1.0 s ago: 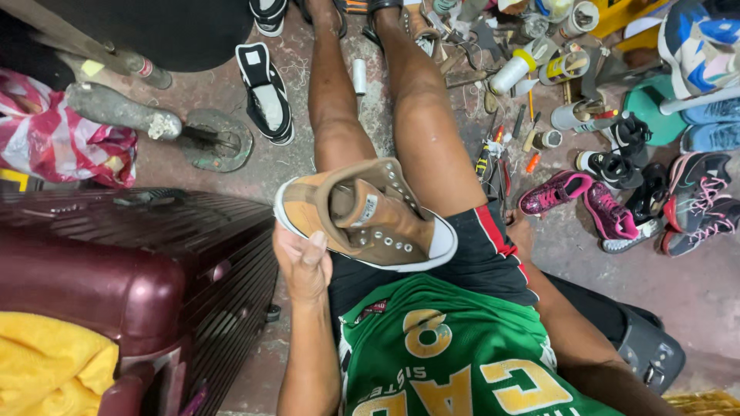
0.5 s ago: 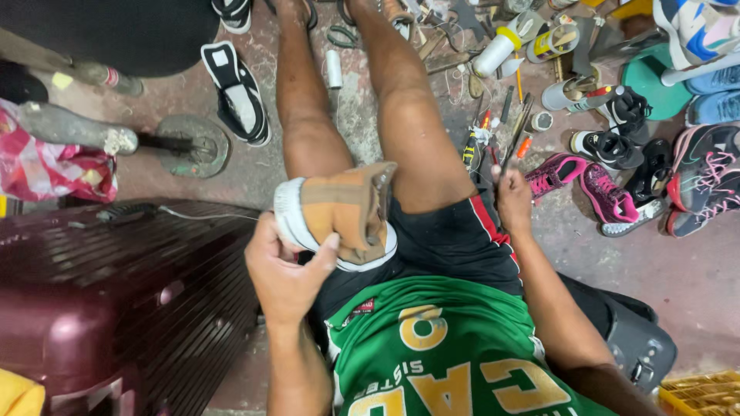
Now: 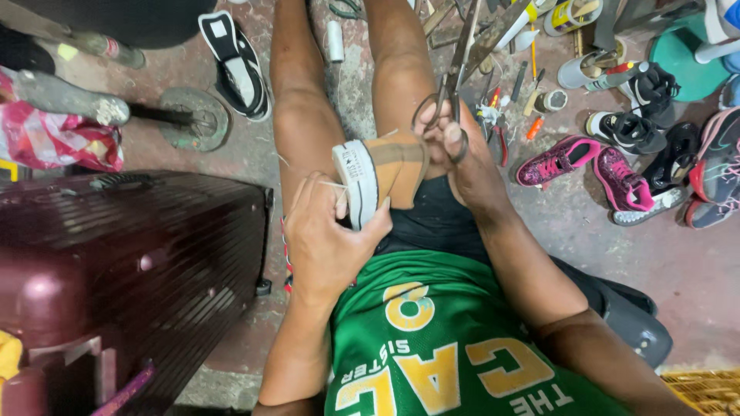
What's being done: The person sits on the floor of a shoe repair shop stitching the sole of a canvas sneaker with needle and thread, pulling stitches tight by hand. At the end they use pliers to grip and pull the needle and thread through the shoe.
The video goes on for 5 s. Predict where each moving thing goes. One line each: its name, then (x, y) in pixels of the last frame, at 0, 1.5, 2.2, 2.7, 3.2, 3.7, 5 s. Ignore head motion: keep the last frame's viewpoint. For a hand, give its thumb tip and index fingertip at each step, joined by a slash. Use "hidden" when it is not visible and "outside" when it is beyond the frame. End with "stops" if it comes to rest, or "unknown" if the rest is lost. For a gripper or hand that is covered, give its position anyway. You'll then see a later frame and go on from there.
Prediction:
tan canvas high-top sneaker: (379, 177) (369, 220) (315, 176) (316, 199) (322, 214) (336, 213) (339, 185)
large metal scissors: (454, 79) (398, 132) (411, 185) (428, 252) (433, 258) (443, 257) (414, 117)
white stitching thread: (330, 184) hidden (269, 179) (315, 202) (321, 212) (336, 212) (300, 160)
left hand: (385, 205)/(340, 213) (415, 272)/(409, 272) (331, 194)/(313, 203) (347, 219)/(330, 229) (360, 230)/(347, 240) (375, 236)/(364, 243) (345, 212)/(330, 223)
right hand: (451, 128)/(424, 119) (429, 162)/(386, 169) (464, 214)/(443, 237) (490, 299)/(482, 301) (495, 300)/(485, 306) (510, 293)/(492, 302) (380, 142)/(382, 113)

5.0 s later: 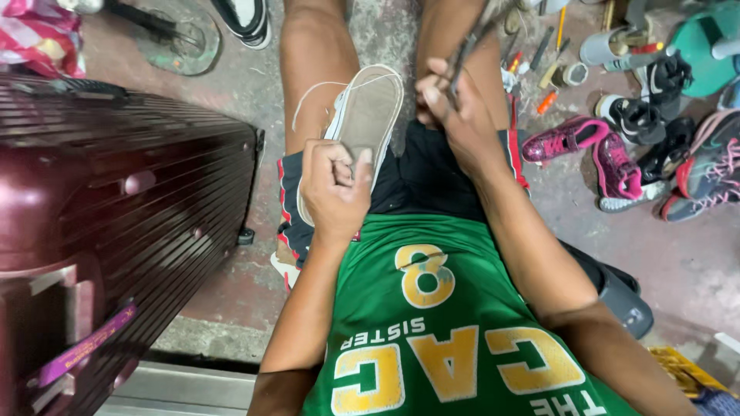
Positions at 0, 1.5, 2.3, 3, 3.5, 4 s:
tan canvas high-top sneaker: (363, 121) (303, 134) (419, 95) (418, 104) (412, 102) (381, 114)
large metal scissors: (465, 52) (534, 26) outside (469, 30) (473, 33) (457, 40)
white stitching thread: (324, 84) hidden hidden (330, 72) (346, 98) (335, 117)
left hand: (365, 154)/(347, 164) (277, 152)/(233, 89) (412, 137)/(341, 71) (306, 128)/(279, 100) (369, 124)/(362, 119) (299, 120)/(316, 124)
right hand: (420, 76)/(422, 45) (495, 50)/(488, 26) (499, 65)/outside (455, 54)/(415, 27) (446, 60)/(419, 26) (413, 95)/(412, 47)

